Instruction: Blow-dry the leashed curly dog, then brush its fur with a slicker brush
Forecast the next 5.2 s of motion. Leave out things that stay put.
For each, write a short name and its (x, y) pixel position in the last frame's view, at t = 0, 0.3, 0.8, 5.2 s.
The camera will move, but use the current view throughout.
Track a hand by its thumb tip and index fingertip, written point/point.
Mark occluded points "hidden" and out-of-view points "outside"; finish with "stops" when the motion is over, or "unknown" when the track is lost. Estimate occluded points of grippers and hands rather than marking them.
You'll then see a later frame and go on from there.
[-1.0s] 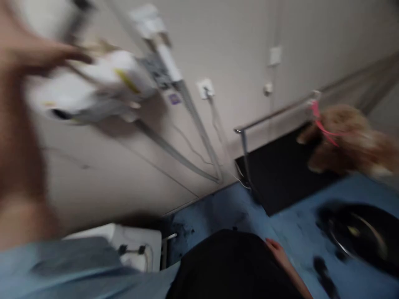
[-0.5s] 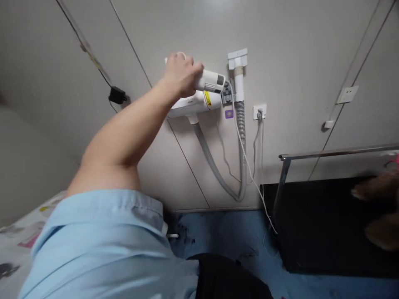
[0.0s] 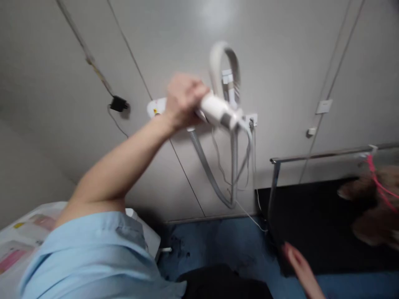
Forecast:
white hair dryer: (212, 108) (312, 265) outside outside
left hand: (214, 110)/(207, 96) (301, 240)/(305, 244) outside unknown
right hand: (294, 243)/(287, 239) (331, 203)/(313, 211) outside unknown

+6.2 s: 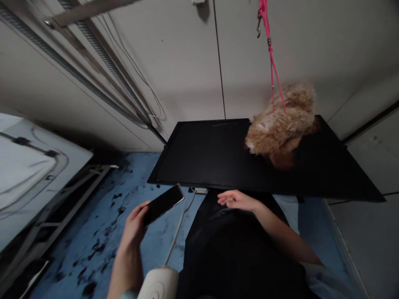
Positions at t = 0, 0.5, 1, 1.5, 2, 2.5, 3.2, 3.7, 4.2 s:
black smartphone: (163, 204) (240, 189) (249, 183) stops
left hand: (159, 203)/(156, 202) (229, 190)/(232, 192) (236, 187)/(241, 189) (232, 187)/(240, 189) (231, 186)/(241, 189) (231, 185)/(240, 189) (234, 188)/(242, 191) (230, 186)/(241, 189) (231, 187)/(243, 190)
right hand: (226, 204)/(218, 197) (249, 188)/(234, 185) (241, 193)/(247, 186) (252, 188)/(247, 186) (253, 186)/(247, 186) (247, 192)/(248, 186) (259, 177)/(257, 177) (253, 186)/(253, 177) (261, 177)/(248, 181)

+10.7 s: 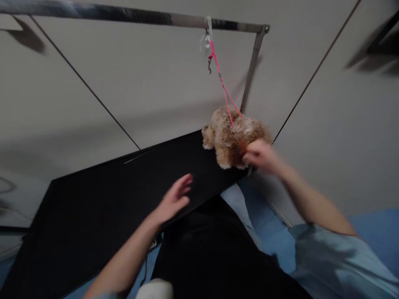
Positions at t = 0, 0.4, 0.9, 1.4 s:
orange-handled slicker brush: (244, 153) (204, 198) (215, 195) (237, 196)
left hand: (185, 201)/(190, 182) (198, 199)/(203, 192) (214, 190)/(216, 185) (234, 191)/(238, 187)
right hand: (245, 148)/(251, 151) (206, 203)/(203, 194) (238, 187)/(235, 192) (242, 202)/(241, 200)

